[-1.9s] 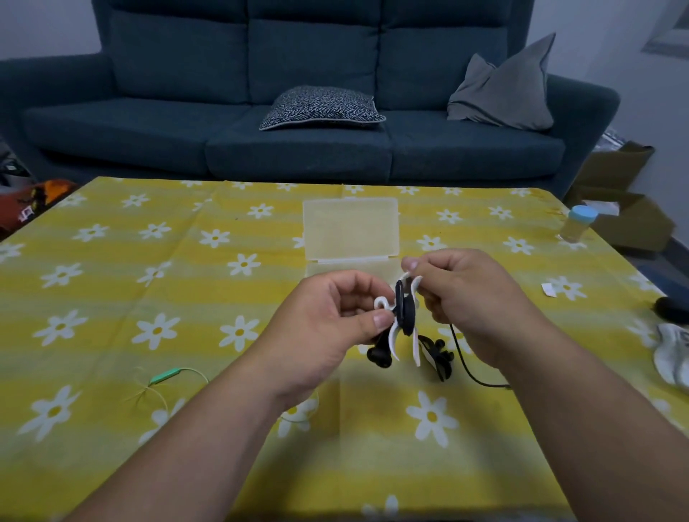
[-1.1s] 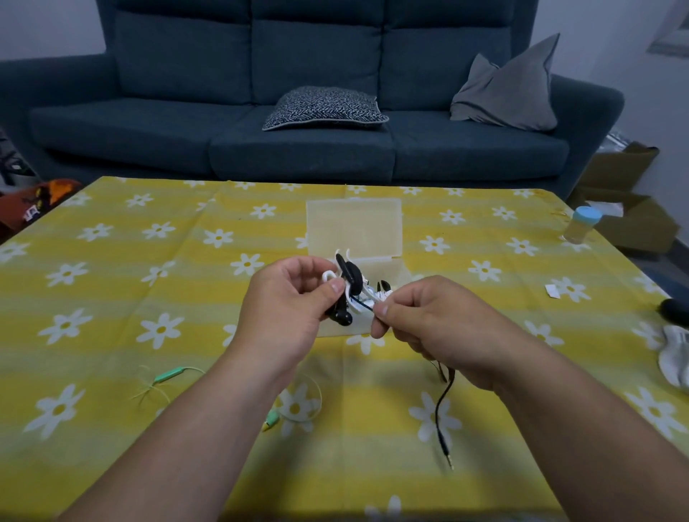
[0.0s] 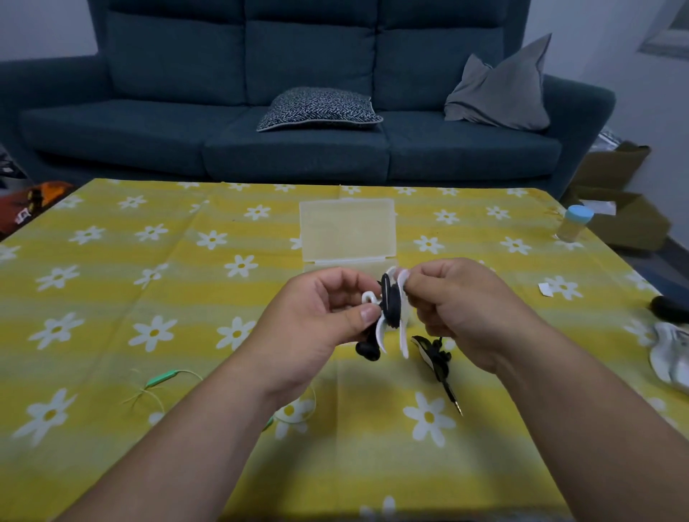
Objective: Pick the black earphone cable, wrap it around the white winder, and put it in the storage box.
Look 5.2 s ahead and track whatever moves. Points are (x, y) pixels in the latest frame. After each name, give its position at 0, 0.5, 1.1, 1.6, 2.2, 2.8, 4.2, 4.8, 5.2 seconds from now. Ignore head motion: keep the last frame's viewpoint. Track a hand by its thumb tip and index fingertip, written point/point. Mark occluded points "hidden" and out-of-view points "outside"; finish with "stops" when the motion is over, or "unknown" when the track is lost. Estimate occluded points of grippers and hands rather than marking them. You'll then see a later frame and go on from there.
black earphone cable: (392, 306) (346, 288) (382, 328) (386, 335) (380, 288) (366, 281) (374, 291) (365, 282) (376, 297)
white cable winder: (390, 312) (341, 289) (374, 329) (382, 323) (361, 282) (349, 276) (356, 294) (371, 289) (361, 300)
left hand: (384, 314)/(385, 297) (333, 289)/(333, 277) (365, 328)/(372, 315) (371, 335)/(379, 322) (369, 290)/(360, 268) (355, 290)/(347, 256) (370, 300)/(367, 281) (382, 296)/(382, 289) (353, 283)/(351, 278)
right hand: (393, 277)/(403, 306) (367, 325)/(364, 351) (388, 292)/(407, 310) (388, 286)/(400, 311) (367, 276)/(374, 295) (379, 279)/(391, 290) (373, 281)/(370, 268) (380, 283)/(370, 252) (374, 286)/(365, 275)

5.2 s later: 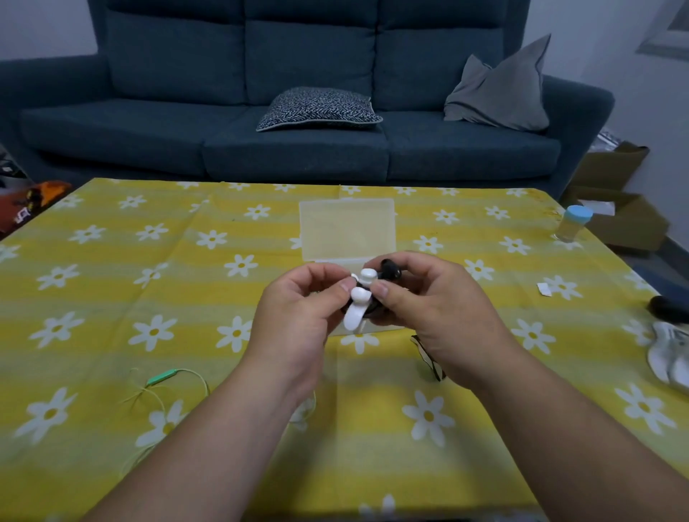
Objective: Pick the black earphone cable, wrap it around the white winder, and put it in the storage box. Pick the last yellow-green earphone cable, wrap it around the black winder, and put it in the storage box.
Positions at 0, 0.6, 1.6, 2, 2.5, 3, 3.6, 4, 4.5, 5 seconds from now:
black earphone cable: (376, 296) (366, 324) (326, 265) (310, 288) (308, 288) (317, 292) stops
white cable winder: (361, 299) (355, 322) (329, 271) (312, 299) (312, 299) (320, 290) stops
yellow-green earphone cable: (194, 393) (194, 393) (194, 393) (194, 393) (194, 393) (167, 411) (230, 350) (365, 308) (400, 342) (391, 279)
left hand: (352, 283)/(351, 277) (350, 310)/(352, 303) (258, 280)/(259, 268) (210, 274)/(211, 261) (184, 275)/(183, 261) (169, 365)/(185, 356) (307, 333)/(301, 339) (292, 291)/(291, 306) (380, 319)/(382, 309) (340, 266)/(322, 296)
right hand: (373, 286)/(365, 274) (361, 313)/(353, 299) (332, 275)/(321, 252) (323, 296)/(309, 298) (333, 300)/(318, 299) (278, 384)/(233, 385) (350, 274)/(349, 300) (503, 268)/(494, 270) (385, 311)/(398, 339) (440, 274)/(442, 288)

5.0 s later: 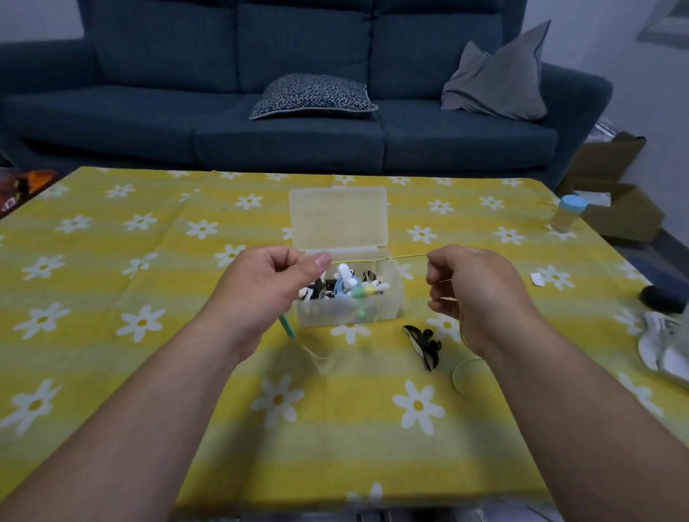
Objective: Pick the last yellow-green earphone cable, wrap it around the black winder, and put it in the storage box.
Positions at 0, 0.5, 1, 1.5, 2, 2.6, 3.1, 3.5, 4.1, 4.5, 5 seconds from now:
yellow-green earphone cable: (364, 262) (361, 287) (371, 307) (361, 309) (429, 314) (432, 304) (404, 273) (377, 301) (426, 303) (404, 336) (393, 321)
black cable winder: (424, 347) (424, 347) (424, 347) (424, 347) (424, 347) (424, 347) (424, 347) (424, 347) (424, 347) (424, 347) (405, 308)
left hand: (327, 254)/(308, 284) (320, 290)/(313, 295) (353, 331)/(369, 268) (283, 263)/(265, 250) (297, 304)/(316, 266) (391, 334)/(379, 269) (330, 291)/(335, 311) (357, 276)/(364, 296) (326, 286)/(330, 313) (325, 298)/(329, 323) (334, 313)/(341, 341)
right hand: (430, 263)/(431, 277) (426, 266)/(435, 285) (408, 253)/(417, 270) (457, 246)/(455, 254) (466, 218)/(453, 228) (460, 219)/(458, 232) (545, 249)/(544, 247) (356, 318)/(337, 296) (511, 265)/(496, 261) (422, 331)/(445, 333) (397, 321)/(406, 313)

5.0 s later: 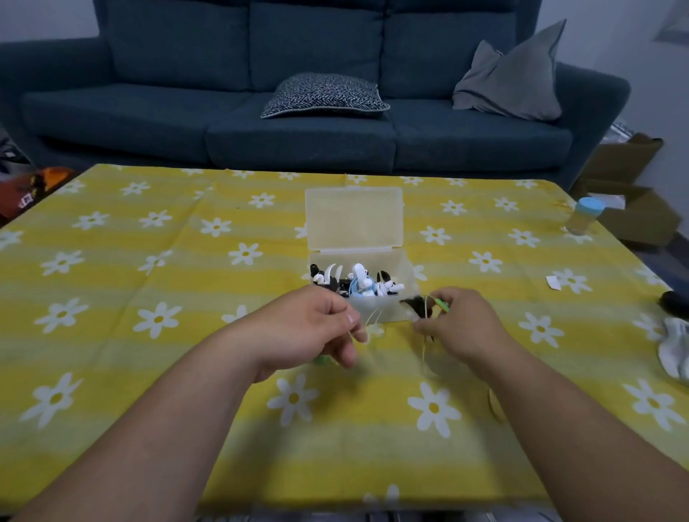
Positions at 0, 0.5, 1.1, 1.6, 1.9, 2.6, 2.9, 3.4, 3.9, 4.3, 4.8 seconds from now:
yellow-green earphone cable: (415, 323) (377, 326) (388, 333) (399, 356) (393, 364) (388, 362) (387, 362) (387, 362) (413, 294) (467, 295) (443, 308)
black cable winder: (421, 310) (376, 307) (342, 306) (310, 266) (324, 263) (388, 301) (388, 300) (388, 298) (385, 324) (374, 339) (356, 342)
left hand: (353, 314)/(360, 342) (341, 260)/(367, 275) (350, 292)/(345, 281) (310, 259)/(301, 244) (313, 260)/(308, 236) (371, 288)/(377, 268) (371, 286)/(375, 270) (386, 308)/(378, 278) (376, 313)/(388, 299) (366, 326)/(380, 315) (346, 328)/(361, 317)
right hand: (413, 323)/(422, 315) (381, 319)/(375, 304) (394, 295)/(393, 286) (389, 299)/(393, 322) (387, 312)/(394, 345) (393, 266)/(393, 297) (394, 270)/(392, 299) (397, 268)/(390, 297) (481, 192)/(456, 210) (584, 158)/(552, 161) (590, 203)/(581, 203)

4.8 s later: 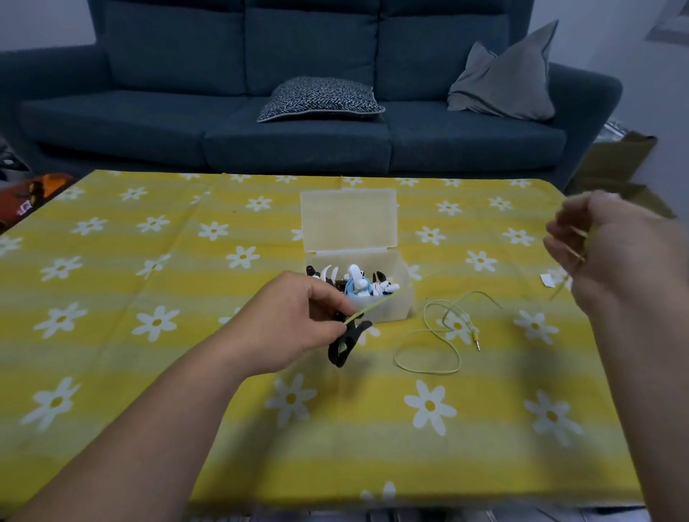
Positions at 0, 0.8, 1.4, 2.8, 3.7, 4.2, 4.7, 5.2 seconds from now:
yellow-green earphone cable: (436, 307) (393, 295) (404, 283) (403, 288) (403, 284) (402, 325) (350, 282) (361, 288)
black cable winder: (348, 340) (347, 306) (378, 300) (402, 281) (395, 285) (376, 268) (343, 255) (340, 251)
left hand: (340, 327)/(355, 316) (340, 298)/(350, 277) (365, 291)/(389, 273) (377, 280)/(400, 273) (384, 295)/(393, 261) (375, 281)/(366, 248) (336, 259)/(332, 234) (332, 258)/(330, 232)
right hand: (578, 201)/(568, 201) (392, 288)/(396, 304) (408, 250)/(409, 257) (420, 235)/(422, 241) (414, 243)/(413, 247) (382, 274)/(382, 295) (360, 291)/(352, 325) (374, 299)/(392, 327)

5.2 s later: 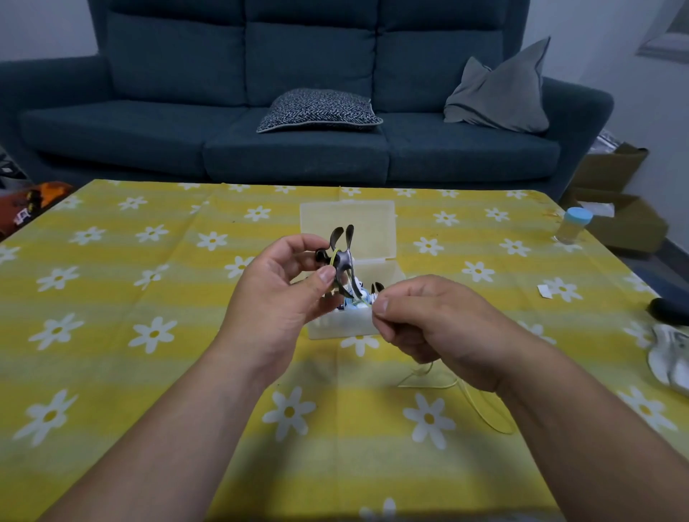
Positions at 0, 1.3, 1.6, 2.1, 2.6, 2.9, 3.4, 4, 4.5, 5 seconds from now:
yellow-green earphone cable: (361, 301) (428, 334) (360, 300) (423, 323) (375, 311) (362, 305) (377, 290) (418, 323) (350, 300) (395, 317)
black cable winder: (340, 265) (396, 304) (347, 269) (383, 306) (357, 270) (336, 270) (353, 282) (388, 301) (338, 278) (374, 323)
left hand: (332, 271)/(330, 246) (388, 315)/(391, 286) (341, 281)/(336, 257) (373, 312)/(378, 291) (354, 281)/(345, 257) (331, 275)/(323, 255) (344, 289)/(348, 270) (381, 311)/(379, 285) (330, 283)/(326, 264) (365, 324)/(376, 304)
right hand: (374, 313)/(392, 342) (408, 272)/(410, 291) (364, 309)/(357, 336) (411, 253)/(415, 287) (371, 305)/(368, 335) (364, 296)/(359, 330) (394, 269)/(397, 301) (400, 273)/(402, 298) (356, 307)/(352, 333) (385, 294)/(396, 294)

